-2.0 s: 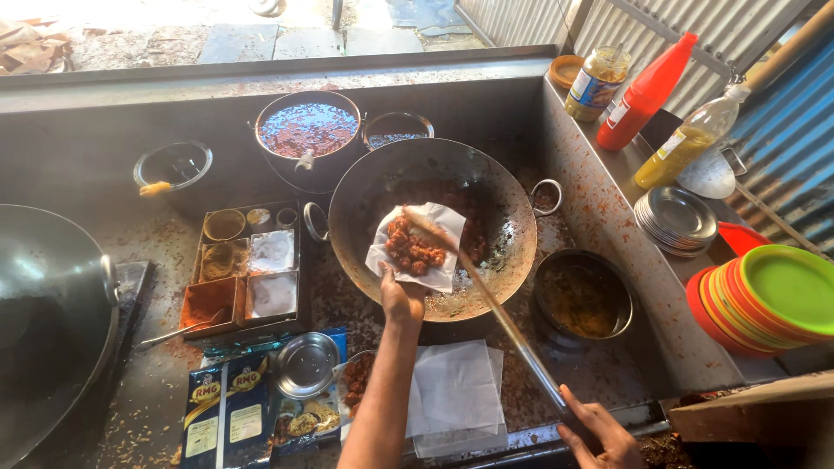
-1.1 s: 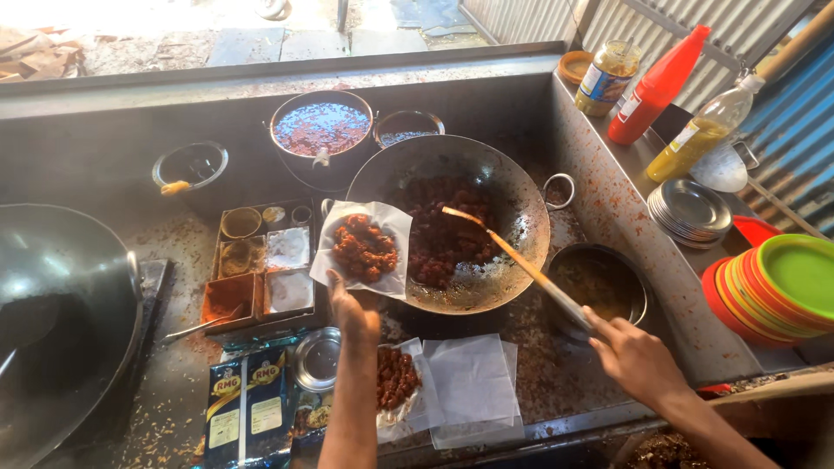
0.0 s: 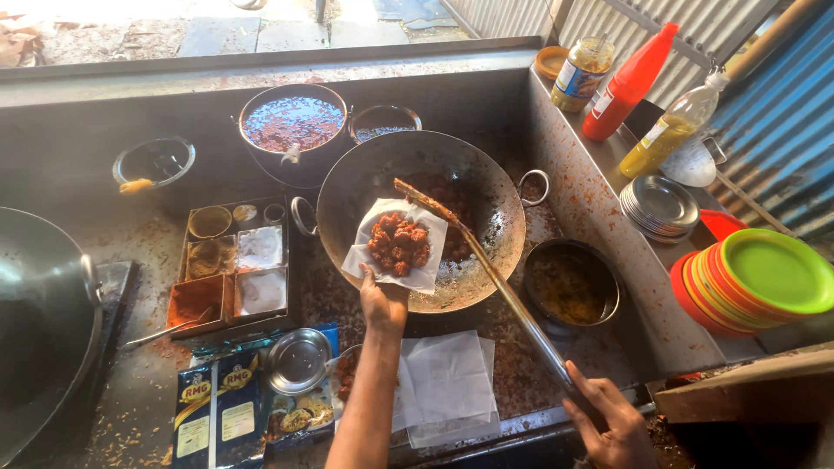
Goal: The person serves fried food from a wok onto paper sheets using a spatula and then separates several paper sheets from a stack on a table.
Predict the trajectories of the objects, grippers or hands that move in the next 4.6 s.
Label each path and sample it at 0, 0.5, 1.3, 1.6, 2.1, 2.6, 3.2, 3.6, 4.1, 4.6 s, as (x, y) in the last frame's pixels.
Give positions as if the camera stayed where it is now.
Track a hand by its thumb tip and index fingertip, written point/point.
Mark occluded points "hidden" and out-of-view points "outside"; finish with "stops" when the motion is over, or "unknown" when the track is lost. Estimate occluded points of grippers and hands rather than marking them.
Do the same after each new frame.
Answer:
long-handled metal spatula: (502, 284) (499, 266) (483, 266) (474, 294) (469, 310) (487, 279) (471, 288) (471, 288) (471, 288) hidden
paper-lined plate of fried balls: (397, 245) (332, 260) (340, 262) (379, 257) (394, 253) (378, 257) (282, 358) (251, 417) outside hidden
paper-lined plate of fried pieces with onion: (349, 378) (349, 378) (349, 378) (349, 378) (349, 378) (349, 378) (349, 378) (322, 407) outside hidden
left hand: (361, 263)/(380, 244) (301, 283)/(315, 262) (307, 284)/(321, 264) (344, 278)/(362, 256) (358, 277)/(377, 257) (347, 280)/(359, 260) (249, 399)/(266, 368) (223, 468)/(243, 430) outside unknown
right hand: (566, 409)/(567, 366) (564, 343)/(556, 306) (551, 375)/(551, 339) (545, 406)/(545, 364) (545, 417)/(541, 376) (549, 408)/(549, 368) (459, 390)/(451, 384) (411, 355)/(410, 357) (349, 395)/(339, 391) outside

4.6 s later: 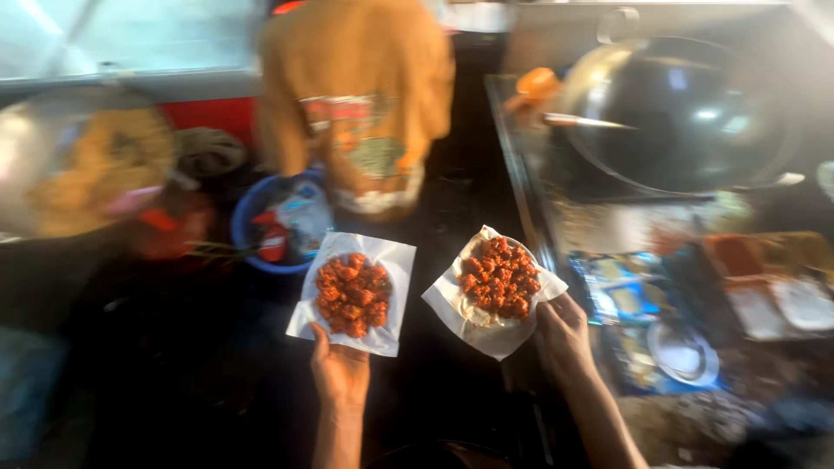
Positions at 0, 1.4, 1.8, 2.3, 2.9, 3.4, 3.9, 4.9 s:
paper-lined plate of fried balls: (353, 294) outside outside outside outside hidden hidden hidden
paper-lined plate of fried pieces with onion: (498, 283) outside outside outside outside hidden hidden hidden
left hand: (311, 325)/(332, 300) outside outside outside outside (157, 173)/(174, 170) (319, 140)/(327, 138) (386, 64)/(372, 54)
right hand: (540, 303)/(535, 283) (41, 244)/(36, 237) (26, 295)/(25, 288) (19, 313)/(27, 307) outside/(14, 248) (246, 236)/(256, 233) (346, 214)/(357, 209) (456, 143)/(455, 147)

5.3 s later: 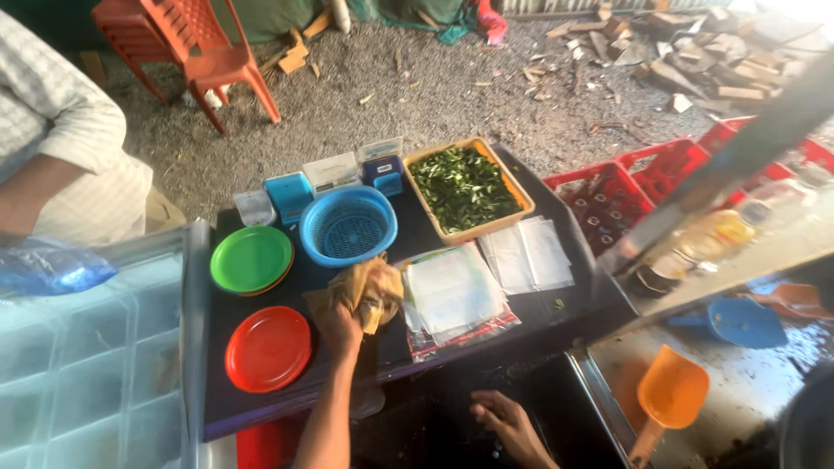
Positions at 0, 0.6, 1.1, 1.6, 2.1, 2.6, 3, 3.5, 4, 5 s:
brown cloth rag: (362, 294) (368, 323) (354, 316) stops
loose white paper sheets: (451, 289) (451, 289) (482, 251) (491, 254) (528, 242) stops
printed parcel sheet packet: (463, 331) (463, 331) (463, 331) (463, 331) (463, 331) (452, 271) (444, 268) (436, 259) (479, 255) (479, 255)
stack of folded white sheets: hidden hidden hidden hidden hidden hidden hidden (478, 275) (446, 273) (429, 246)
left hand: (366, 307)/(353, 299) (358, 340)/(354, 334) (454, 276)/(438, 280) (470, 270)/(464, 273) (500, 255)/(483, 239) (440, 301)/(439, 294) (439, 292)/(438, 286) (425, 293)/(427, 286) (429, 291)/(422, 292) (459, 280)/(460, 285)
right hand: (476, 412)/(473, 395) (431, 303)/(431, 280) (505, 253)/(505, 253) (515, 259)/(519, 261) (544, 247)/(559, 220) (491, 334)/(485, 325) (452, 316)/(445, 308) (511, 275)/(502, 279) (479, 285)/(485, 273) (517, 267)/(519, 251)

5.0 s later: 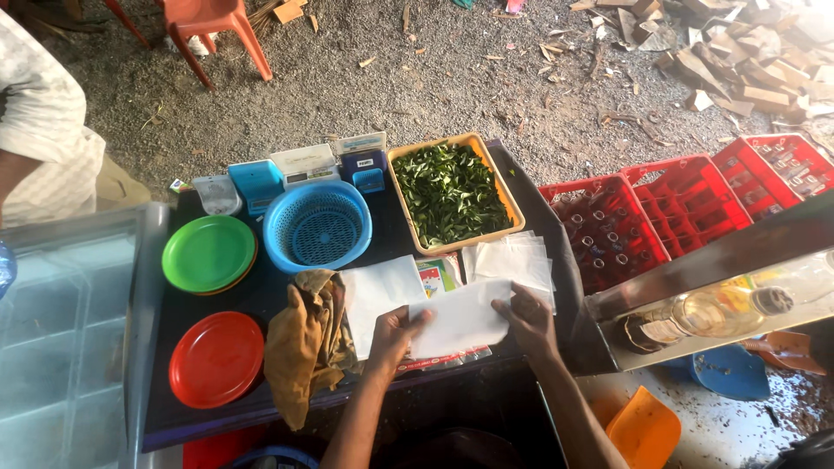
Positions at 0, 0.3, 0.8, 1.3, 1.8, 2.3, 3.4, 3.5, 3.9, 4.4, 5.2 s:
white paper sheet: (460, 318) (463, 304) (468, 307) (451, 345) (449, 345) (456, 270) (428, 296) (410, 306) (360, 341) (332, 331) (414, 340)
left hand: (427, 313)/(429, 316) (429, 310)/(422, 320) (440, 316)/(431, 304) (456, 326)/(464, 311) (465, 329)/(464, 310) (395, 292)/(381, 277) (355, 318)/(347, 314) (359, 321)/(349, 318) (399, 334)/(388, 313) (385, 307)/(388, 311) (381, 284)/(402, 270)
right hand: (495, 303)/(501, 283) (496, 308)/(498, 291) (498, 301)/(507, 277) (484, 314)/(490, 290) (481, 314)/(481, 292) (527, 289)/(528, 272) (489, 296)/(489, 269) (465, 305)/(465, 273) (412, 320)/(413, 315) (513, 269)/(501, 269) (450, 300)/(420, 302)

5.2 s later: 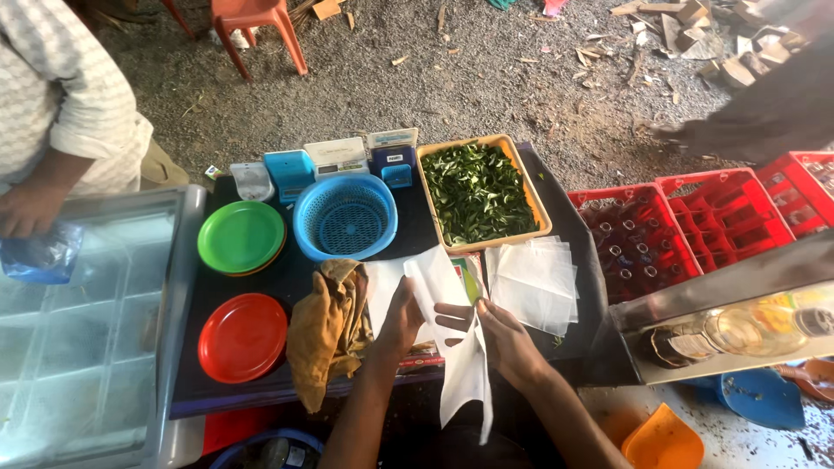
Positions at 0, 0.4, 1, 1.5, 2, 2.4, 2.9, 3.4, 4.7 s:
stack of folded white sheets: (388, 292) (388, 292) (388, 292) (388, 292) (428, 292) (466, 289) stops
white paper sheet: (450, 332) (464, 353) (464, 333) (534, 280) (555, 285) (555, 285) (555, 285) (555, 285) hidden
white paper sheet: hidden hidden hidden hidden hidden (413, 271) (424, 308) (490, 295) (525, 281)
left hand: (410, 278)/(430, 266) (423, 281)/(464, 297) (406, 305)/(455, 297) (428, 349)/(425, 326) (437, 317)/(428, 316) (413, 280)/(409, 278) (412, 306)/(413, 290) (440, 306)/(439, 304) (444, 310)/(410, 290)
right hand: (480, 299)/(448, 299) (472, 300)/(453, 304) (498, 323)/(512, 282) (543, 295)/(570, 273) (453, 329)/(452, 312) (432, 342)/(436, 314) (442, 306)/(432, 291) (502, 287)/(504, 268) (545, 295)/(558, 273)

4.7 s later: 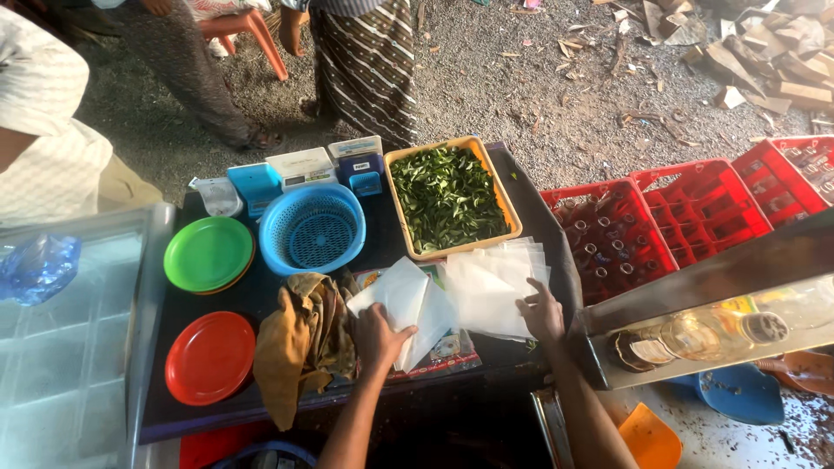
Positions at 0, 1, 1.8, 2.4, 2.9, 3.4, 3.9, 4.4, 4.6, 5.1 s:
white paper sheet: (394, 300) (404, 301) (491, 285) (497, 281) (498, 284) (498, 284) (498, 284) hidden hidden hidden
white paper sheet: hidden hidden hidden hidden hidden (397, 293) (300, 273) (387, 335) (355, 311) (431, 300)
white paper sheet: hidden hidden hidden hidden hidden hidden (395, 310) (457, 277) (490, 284) (528, 291)
left hand: (412, 323)/(378, 304) (374, 326)/(375, 319) (376, 313)/(369, 299) (431, 342)/(419, 319) (416, 333)/(411, 333) (422, 321)/(407, 308) (316, 302)/(313, 296) (399, 349)/(390, 330) (381, 329)/(372, 313) (422, 310)/(429, 309)
right hand: (514, 302)/(528, 279) (423, 305)/(420, 291) (497, 282)/(523, 256) (504, 290)/(528, 259) (473, 308)/(492, 274) (434, 307)/(446, 291) (431, 295)/(424, 294) (507, 267)/(498, 266) (524, 276)/(519, 281) (482, 303)/(477, 284)

